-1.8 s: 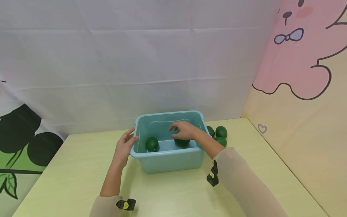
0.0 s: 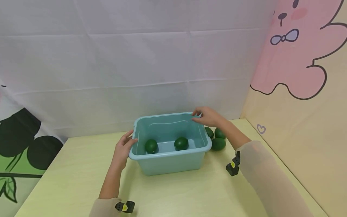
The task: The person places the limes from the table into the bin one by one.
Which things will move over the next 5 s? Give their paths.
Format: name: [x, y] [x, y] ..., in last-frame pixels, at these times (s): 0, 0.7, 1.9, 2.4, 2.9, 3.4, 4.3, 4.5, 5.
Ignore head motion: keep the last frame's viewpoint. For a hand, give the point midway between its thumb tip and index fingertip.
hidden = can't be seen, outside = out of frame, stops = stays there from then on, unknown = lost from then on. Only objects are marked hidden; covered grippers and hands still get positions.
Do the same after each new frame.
green lime: [220, 133] [220, 133] [220, 133] [220, 134] [220, 133] [219, 133] [225, 132] [226, 131] [229, 129]
right hand: [188, 118] [205, 119] [219, 129] [219, 131] [218, 132] [217, 132] [223, 131] [224, 129] [227, 126]

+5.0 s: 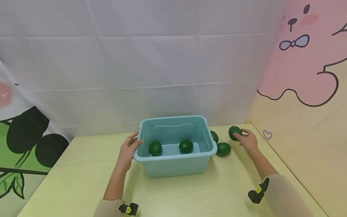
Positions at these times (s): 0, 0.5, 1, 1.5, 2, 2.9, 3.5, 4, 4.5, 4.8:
green lime: [235, 133] [237, 129] [236, 123] [231, 119] [226, 117] [212, 117] [201, 118] [191, 119] [183, 122] [179, 124]
right hand: [232, 131] [233, 126] [233, 121] [228, 117] [224, 115] [210, 114] [198, 115] [189, 117] [180, 119] [176, 120]

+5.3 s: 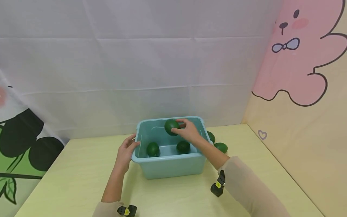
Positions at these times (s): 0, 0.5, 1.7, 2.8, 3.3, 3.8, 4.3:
green lime: [172, 127] [166, 153] stops
right hand: [169, 125] [167, 128] [179, 122] [197, 118] [202, 122] [207, 125] [214, 132]

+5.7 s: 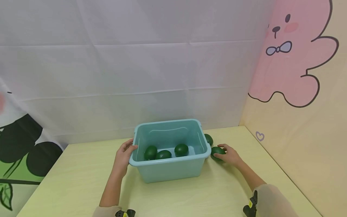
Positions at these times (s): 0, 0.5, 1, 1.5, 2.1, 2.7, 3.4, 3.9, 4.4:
green lime: [218, 153] [221, 151] [220, 142] [216, 133] [209, 125] [200, 123] [189, 125] [184, 128] [180, 130]
right hand: [211, 149] [214, 147] [214, 138] [209, 130] [203, 122] [193, 121] [182, 123] [177, 126] [173, 128]

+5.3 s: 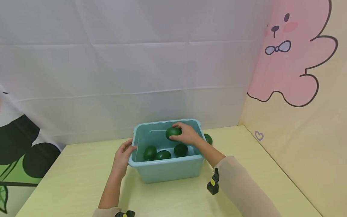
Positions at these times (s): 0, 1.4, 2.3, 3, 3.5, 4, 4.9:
green lime: [173, 134] [176, 150] stops
right hand: [166, 132] [172, 125] [186, 119] [199, 123] [204, 129] [206, 134] [204, 139]

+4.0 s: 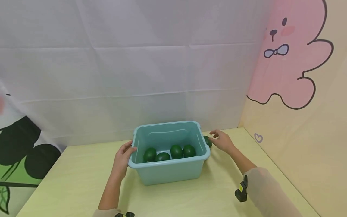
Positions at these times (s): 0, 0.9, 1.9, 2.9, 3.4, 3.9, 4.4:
green lime: [208, 142] [206, 140] [207, 141] [208, 140] [212, 141] [215, 138] [217, 135]
right hand: [205, 135] [203, 140] [204, 140] [204, 140] [209, 140] [213, 136] [215, 133]

